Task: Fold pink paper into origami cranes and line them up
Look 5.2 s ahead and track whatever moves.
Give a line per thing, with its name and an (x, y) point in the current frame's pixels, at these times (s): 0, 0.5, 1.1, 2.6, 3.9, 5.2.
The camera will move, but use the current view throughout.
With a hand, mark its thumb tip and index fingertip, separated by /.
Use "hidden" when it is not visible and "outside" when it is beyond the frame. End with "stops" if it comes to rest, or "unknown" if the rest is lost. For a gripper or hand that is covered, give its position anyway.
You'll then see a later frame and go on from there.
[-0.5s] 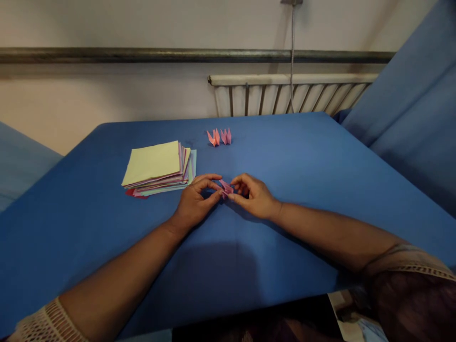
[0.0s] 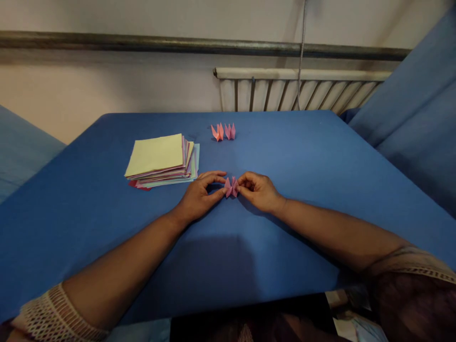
pink origami crane: (231, 188) (232, 191) (232, 192) (227, 201) (228, 194) (238, 133)
left hand: (229, 190)/(227, 185) (221, 183)/(220, 180) (222, 183)/(225, 178) (217, 195)/(219, 192) (221, 194)/(219, 193) (214, 188)/(214, 190)
right hand: (236, 188)/(237, 189) (237, 190)/(237, 186) (238, 191)/(236, 192) (235, 199)/(235, 197) (235, 196)/(234, 194) (238, 130)/(239, 127)

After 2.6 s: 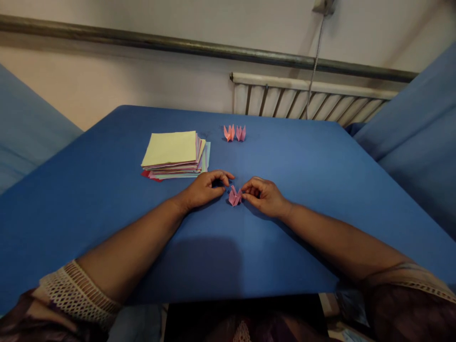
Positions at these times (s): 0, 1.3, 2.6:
pink origami crane: (234, 198) (236, 191) (247, 135)
right hand: (243, 196)/(242, 194) (242, 193)/(242, 191) (247, 132)/(248, 129)

